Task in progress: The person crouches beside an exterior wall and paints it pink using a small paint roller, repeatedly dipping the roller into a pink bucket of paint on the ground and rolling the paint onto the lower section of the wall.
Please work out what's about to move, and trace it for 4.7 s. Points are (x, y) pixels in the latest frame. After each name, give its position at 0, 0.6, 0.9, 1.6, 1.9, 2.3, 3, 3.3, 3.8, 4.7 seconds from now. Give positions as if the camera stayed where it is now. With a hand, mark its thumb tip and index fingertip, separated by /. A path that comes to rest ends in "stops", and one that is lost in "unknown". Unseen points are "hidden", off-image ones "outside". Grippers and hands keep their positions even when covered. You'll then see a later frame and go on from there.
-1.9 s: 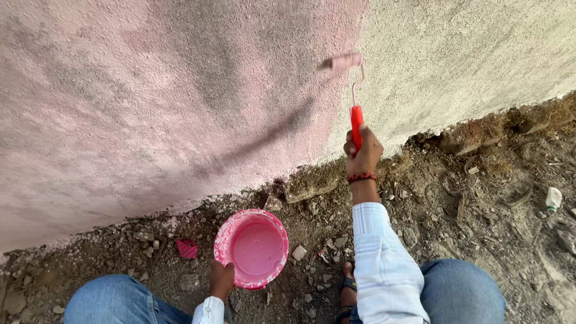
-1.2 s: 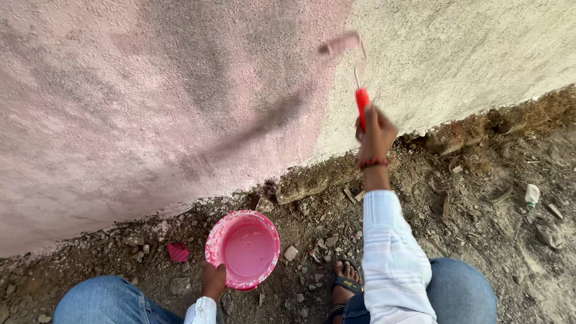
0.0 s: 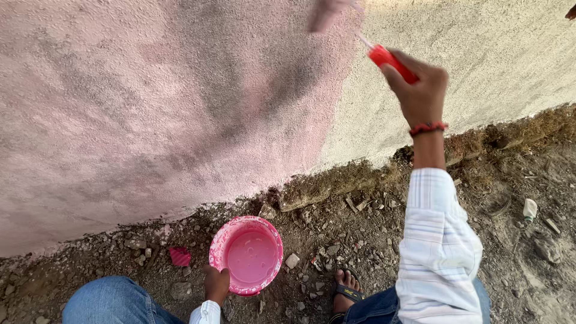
small paint roller with red handle: (364, 42) (337, 44) (373, 56) (320, 144) (311, 136) (319, 185) (324, 154) (320, 161) (315, 168) (321, 144)
right hand: (384, 64)/(391, 51) (365, 63)/(371, 47) (391, 75)/(394, 69) (320, 157)/(315, 172) (309, 152)/(303, 161) (315, 188)/(312, 203) (328, 161)/(328, 173) (322, 167)/(321, 175) (313, 171)/(311, 183) (325, 153)/(323, 169)

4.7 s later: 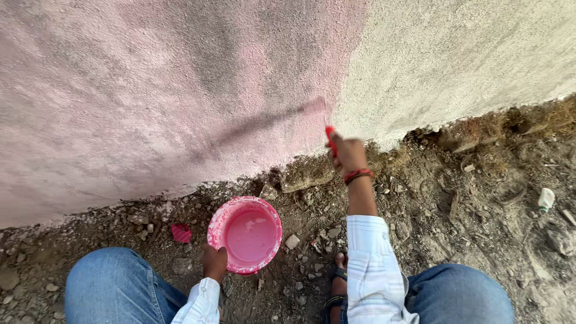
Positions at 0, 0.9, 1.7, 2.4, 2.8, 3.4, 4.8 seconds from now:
small paint roller with red handle: (326, 124) (322, 148) (262, 233) (272, 220) (287, 218) (304, 143) (414, 30)
left hand: (224, 245)/(211, 244) (230, 241)/(206, 238) (244, 239)/(224, 235) (241, 236)/(223, 233) (239, 239)/(222, 235) (231, 240)/(215, 234) (221, 246)/(209, 242)
right hand: (329, 133)/(327, 151) (333, 154)/(346, 171) (265, 230)/(268, 228) (280, 216)/(280, 214) (298, 217)/(296, 213) (329, 156)/(325, 148) (420, 30)/(408, 29)

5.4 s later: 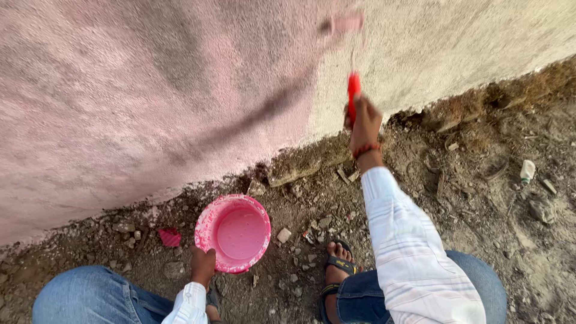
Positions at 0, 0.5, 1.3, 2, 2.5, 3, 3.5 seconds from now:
small paint roller with red handle: (353, 65) (343, 107) (343, 67) (331, 124) (341, 106) (350, 90) (338, 130)
right hand: (359, 93)/(349, 97) (348, 129)/(341, 136) (346, 97)/(336, 98) (339, 131)/(335, 132) (346, 111)/(343, 124) (362, 100)/(358, 100) (349, 134)/(341, 132)

